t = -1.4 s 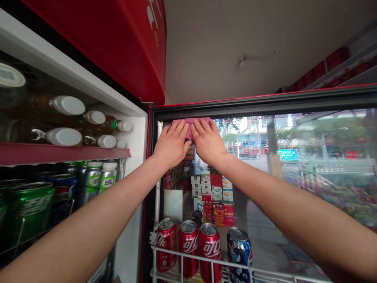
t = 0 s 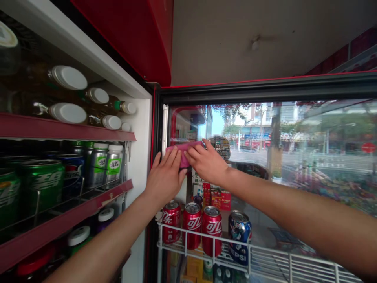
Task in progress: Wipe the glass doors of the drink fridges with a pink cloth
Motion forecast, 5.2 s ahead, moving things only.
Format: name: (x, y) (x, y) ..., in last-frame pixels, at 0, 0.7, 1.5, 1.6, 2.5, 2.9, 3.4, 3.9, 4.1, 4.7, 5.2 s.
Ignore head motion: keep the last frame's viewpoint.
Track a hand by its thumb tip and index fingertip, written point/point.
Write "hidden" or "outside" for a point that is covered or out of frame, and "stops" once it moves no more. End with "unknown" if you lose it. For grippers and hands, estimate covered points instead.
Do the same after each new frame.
pink cloth: (184, 153) (182, 147) (187, 187) (189, 187) (230, 186) (259, 190) (301, 199) (326, 209) (324, 208) (326, 186) (358, 128)
left hand: (184, 169)/(181, 153) (179, 160)/(180, 146) (186, 199)/(186, 186) (189, 198)/(187, 186) (231, 194)/(226, 185) (262, 198)/(257, 191) (305, 209)/(299, 199) (331, 220)/(325, 207) (321, 217)/(320, 207) (345, 216)/(331, 187) (368, 153)/(354, 122)
right hand: (191, 163)/(185, 156) (186, 160)/(182, 152) (198, 196)/(196, 194) (200, 195)/(198, 194) (240, 197)/(239, 195) (269, 201)/(266, 198) (316, 212)/(310, 208) (343, 223)/(338, 220) (337, 218)/(332, 218) (343, 198)/(332, 192) (373, 143)/(353, 126)

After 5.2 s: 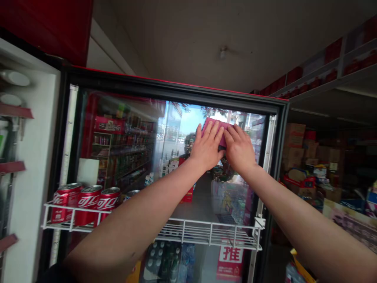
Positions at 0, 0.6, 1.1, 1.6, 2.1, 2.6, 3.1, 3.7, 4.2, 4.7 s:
pink cloth: (222, 132) (177, 132) (134, 129) (104, 138) (143, 151) (188, 160) (232, 162) (235, 130) (195, 124) (151, 133)
left hand: (223, 150)/(221, 128) (174, 151)/(176, 130) (134, 148)/(134, 126) (103, 157)/(101, 136) (144, 170)/(141, 148) (189, 178)/(188, 157) (233, 181)/(233, 158) (235, 145)/(234, 126) (193, 140)/(194, 121) (151, 149)/(150, 129)
right hand: (226, 143)/(222, 130) (170, 151)/(175, 130) (127, 148)/(134, 126) (95, 162)/(102, 137) (138, 176)/(142, 151) (184, 184)/(188, 160) (226, 182)/(234, 162) (222, 151)/(236, 130) (182, 146)/(196, 124) (145, 156)/(150, 133)

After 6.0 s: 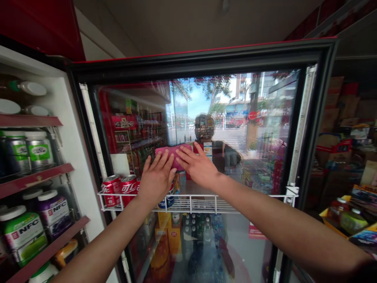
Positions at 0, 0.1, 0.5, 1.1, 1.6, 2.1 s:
pink cloth: (175, 156) (180, 157) (204, 158) (244, 157) (272, 207) outside
left hand: (174, 169)/(173, 156) (179, 169)/(179, 156) (205, 169)/(203, 156) (248, 171)/(244, 155) (270, 216)/(255, 192) outside
right hand: (186, 166)/(175, 160) (192, 168)/(181, 161) (214, 168)/(205, 161) (254, 165)/(244, 160) (288, 213)/(277, 205) outside

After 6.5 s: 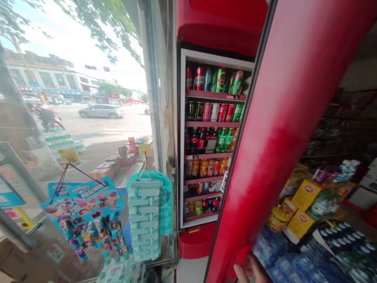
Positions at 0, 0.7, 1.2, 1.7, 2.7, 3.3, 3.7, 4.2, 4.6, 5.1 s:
pink cloth: hidden hidden hidden (224, 190) (215, 121) (211, 107) (204, 118) (206, 74) (205, 85) (202, 113)

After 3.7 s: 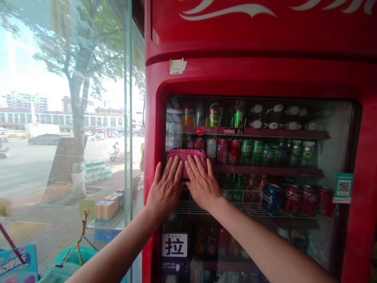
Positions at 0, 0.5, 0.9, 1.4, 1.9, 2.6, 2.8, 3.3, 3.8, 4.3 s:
pink cloth: (186, 162) (183, 106) (182, 119) (182, 155) (194, 146) (205, 107) (204, 116) (204, 149) (208, 184) (224, 123)
left hand: (181, 181)/(183, 161) (180, 127)/(180, 105) (178, 141)/(180, 119) (176, 178)/(180, 156) (190, 165)/(193, 145) (201, 125)/(205, 106) (200, 133)/(205, 113) (199, 165)/(205, 146) (206, 203)/(208, 183) (221, 140)/(223, 121)
right hand: (186, 180)/(184, 160) (179, 125)/(181, 103) (178, 138)/(179, 116) (177, 178)/(180, 155) (197, 162)/(192, 145) (207, 125)/(205, 106) (206, 133)/(204, 115) (204, 166)/(204, 147) (212, 203)/(209, 184) (228, 139)/(223, 122)

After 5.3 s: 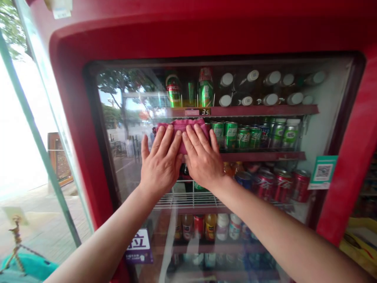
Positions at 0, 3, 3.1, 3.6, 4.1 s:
pink cloth: (183, 134) (224, 148) (221, 170) (276, 70) (258, 143)
left hand: (180, 155)/(182, 132) (195, 191)/(172, 157) (199, 195)/(180, 163) (215, 183)/(205, 153) (221, 186)/(209, 157)
right hand: (187, 154)/(181, 133) (214, 173)/(209, 148) (215, 194)/(208, 171) (250, 98)/(252, 68) (241, 165)/(242, 138)

